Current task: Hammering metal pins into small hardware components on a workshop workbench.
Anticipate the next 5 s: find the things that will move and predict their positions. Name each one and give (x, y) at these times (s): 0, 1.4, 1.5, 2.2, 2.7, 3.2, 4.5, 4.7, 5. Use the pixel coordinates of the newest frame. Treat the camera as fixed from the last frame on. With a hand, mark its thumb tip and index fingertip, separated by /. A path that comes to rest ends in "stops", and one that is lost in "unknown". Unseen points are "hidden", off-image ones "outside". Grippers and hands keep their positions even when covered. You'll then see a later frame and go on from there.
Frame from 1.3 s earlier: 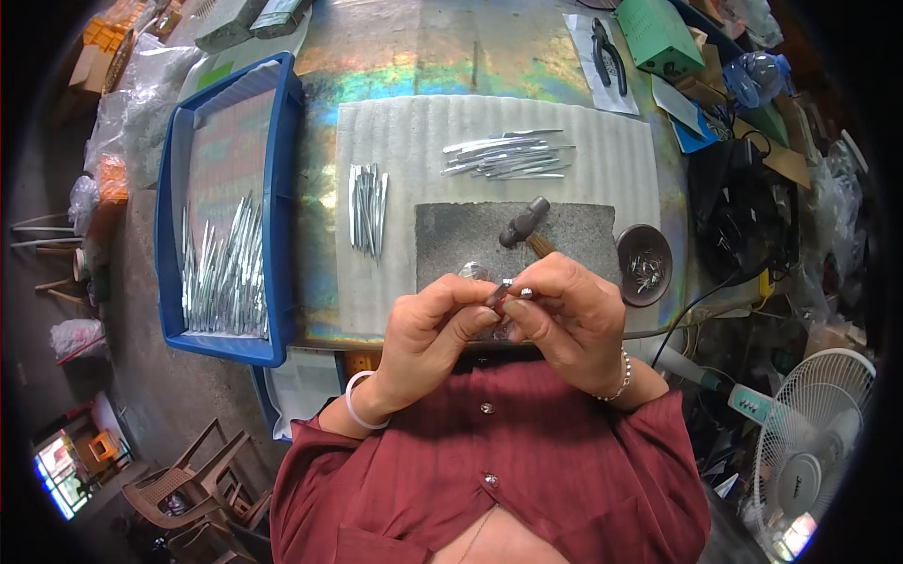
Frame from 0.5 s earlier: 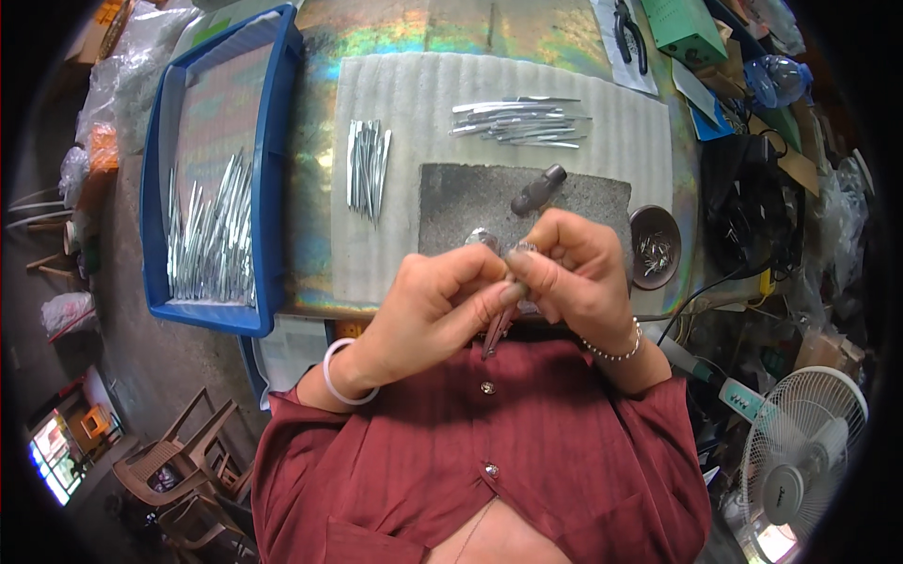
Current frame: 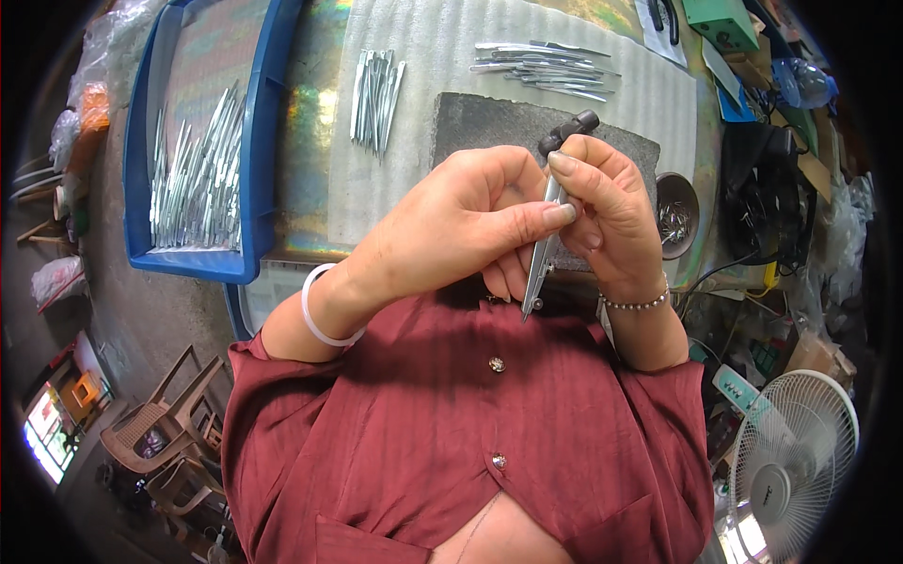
slim silver metal component: (545, 251) (562, 267) (566, 263) (573, 230) (665, 109) stops
slim silver metal component: (538, 251) (561, 262) (564, 259) (572, 224) (434, 140) (583, 221) (515, 259) stops
left hand: (566, 210)/(547, 216) (603, 239)/(578, 240) (606, 235)/(579, 238) (610, 211)/(581, 210) (420, 127)/(425, 121) (521, 207)/(509, 208) (514, 275)/(507, 258) (512, 272)/(506, 259) (504, 267)/(506, 252)
right hand: (563, 156)/(571, 184) (613, 192)/(605, 213) (617, 191)/(608, 212) (632, 164)/(624, 184) (667, 74)/(677, 70) (585, 231)/(581, 207) (516, 215)/(505, 216) stops

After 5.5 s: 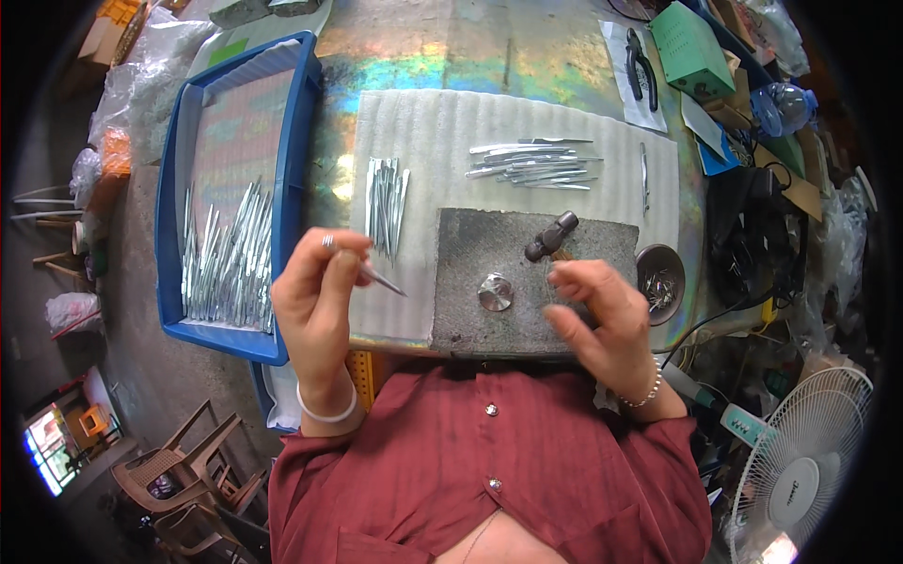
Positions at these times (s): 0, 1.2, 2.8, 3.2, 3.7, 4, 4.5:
ball-peen hammer with wooden handle: (559, 255) (538, 285) (682, 272) (674, 258) (684, 269) (657, 263) (676, 265)
slim silver metal component: hidden hidden (465, 281) (482, 272) (414, 292) (405, 311) (399, 300)
left hand: (353, 252)/(361, 245) (533, 135)/(526, 130) (463, 291)/(456, 279) (472, 284)/(466, 275) (442, 288)/(448, 279) (448, 295)/(450, 286) (447, 302)/(450, 285)
right hand: (550, 315)/(562, 265) (558, 310)/(557, 280) (667, 273)/(679, 260) (667, 265)/(674, 261) (670, 273)/(675, 272) (653, 275)/(662, 270) (668, 270)/(673, 270)

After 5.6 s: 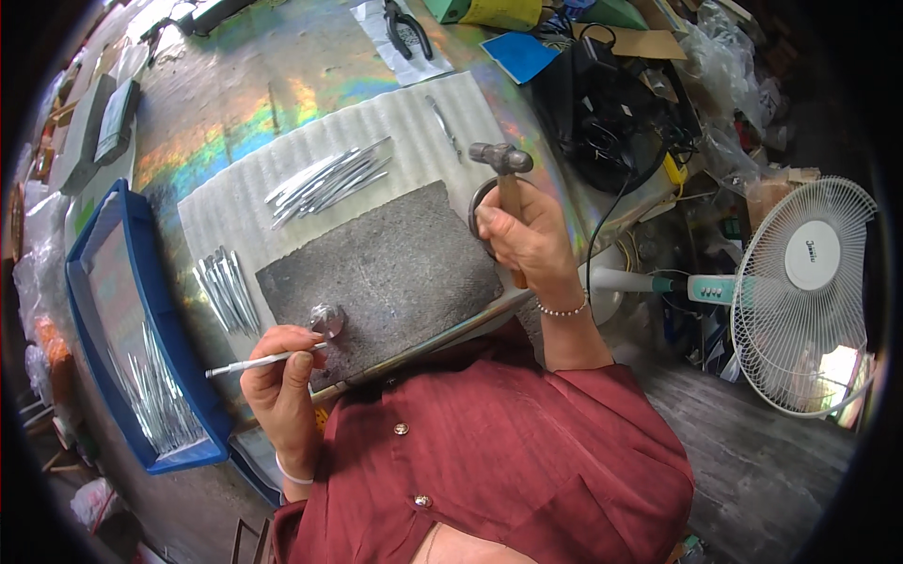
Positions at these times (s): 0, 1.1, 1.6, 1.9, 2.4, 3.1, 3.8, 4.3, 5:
ball-peen hammer with wooden handle: (509, 197) (383, 297) (384, 304) (364, 311) (385, 282) (394, 280) (389, 283) (328, 395) (365, 387)
slim silver metal component: (265, 361) (311, 326) (310, 328) (305, 337) (256, 341) (291, 343) (325, 363) (334, 351) (349, 335)
left hand: (307, 353)/(306, 342) (315, 333)/(332, 323) (310, 328)/(328, 324) (303, 334)/(318, 330) (285, 339)/(286, 331) (322, 333)/(321, 327) (328, 338)/(329, 325) (350, 346)/(347, 329) (334, 339)/(334, 330)
right hand: (483, 211)/(486, 217) (361, 331)/(363, 318) (350, 331)/(357, 315) (353, 335)/(349, 304) (380, 299)/(375, 282) (383, 305)/(382, 289) (381, 306)/(380, 291) (343, 395)/(317, 385) (431, 381)/(359, 356)

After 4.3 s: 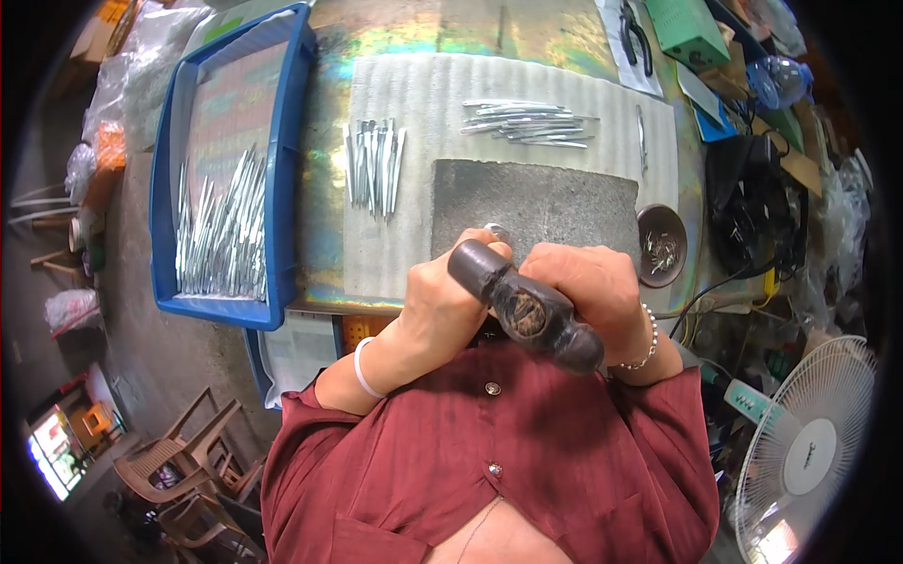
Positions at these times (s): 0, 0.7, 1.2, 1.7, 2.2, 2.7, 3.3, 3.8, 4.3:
ball-peen hammer with wooden handle: (533, 313) (596, 321) (609, 335) (646, 416) (582, 229) (571, 242) stops
slim silver metal component: (641, 138) (641, 138) (641, 138) (641, 138) (641, 138) (641, 138) (642, 138) (671, 149) (547, 255)
slim silver metal component: (486, 275) (512, 266) (510, 266) (522, 270) (422, 212) (440, 194) (467, 198) (493, 223) (526, 286)
left hand: (495, 278)/(508, 261) (490, 263)/(502, 254) (490, 262)/(506, 252) (484, 266)/(500, 256) (440, 220)/(460, 223) (468, 219)/(469, 198) (488, 221)/(482, 194) (510, 262)/(514, 234) (525, 319)/(524, 309)
right hand: (520, 320)/(518, 297) (605, 345)/(601, 289) (627, 387)/(638, 343) (645, 411)/(650, 360) (596, 259)/(597, 215) (623, 218)/(625, 188) (645, 131)/(648, 111) (672, 138)/(673, 130) (547, 253)/(535, 245)

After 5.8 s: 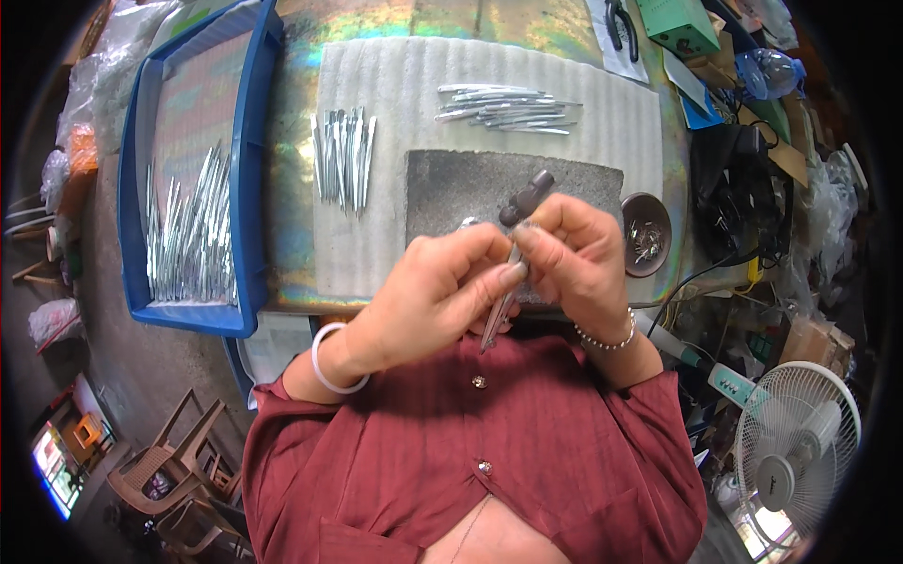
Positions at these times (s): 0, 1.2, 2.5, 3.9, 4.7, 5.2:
ball-peen hammer with wooden handle: (529, 202) (529, 202) (529, 202) (565, 228) (586, 318) (572, 325)
slim silver metal component: (506, 289) (529, 282) (619, 129) (610, 114) stops
slim silver metal component: (498, 296) (519, 283) (420, 244) (445, 264) (496, 265) (496, 263)
left hand: (514, 274)/(510, 274) (538, 245)/(528, 264) (435, 258)/(422, 237) (460, 254)/(469, 242) (471, 261)/(485, 247) (468, 260)/(485, 248)
right hand: (525, 233)/(531, 248) (564, 202)/(559, 228) (614, 82)/(623, 87) (570, 258)/(568, 221) (604, 335)/(599, 287) (589, 346)/(589, 293)

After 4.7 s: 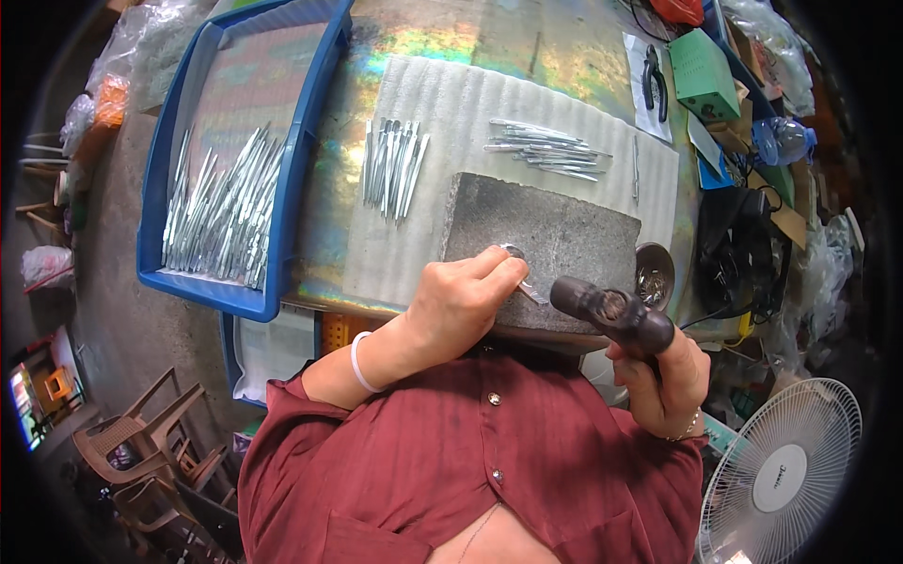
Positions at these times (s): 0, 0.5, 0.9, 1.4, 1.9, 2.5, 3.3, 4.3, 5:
ball-peen hammer with wooden handle: (621, 327) (603, 337) (595, 340) (592, 248) (588, 263) stops
slim silver metal component: (635, 169) (635, 169) (635, 169) (635, 169) (634, 163) (679, 221) (559, 267) (538, 306) (550, 310)
slim silver metal component: (525, 288) (524, 286) (517, 283) (439, 202) (459, 225) (482, 213) (531, 271) (529, 306) (543, 310)
left hand: (501, 281)/(518, 269) (498, 280)/(518, 271) (493, 277)/(512, 272) (456, 215)/(478, 220) (479, 244)/(481, 221) (493, 212)/(501, 226) (517, 294)/(531, 271) (547, 276)/(539, 288) (565, 270)/(557, 291)
right hand: (621, 353)/(624, 309) (603, 365)/(616, 313) (618, 381)/(623, 334) (600, 277)/(605, 238) (635, 163)/(646, 150) (681, 198)/(674, 196) (548, 274)/(551, 262) (555, 239)/(564, 259) (578, 238)/(582, 262)

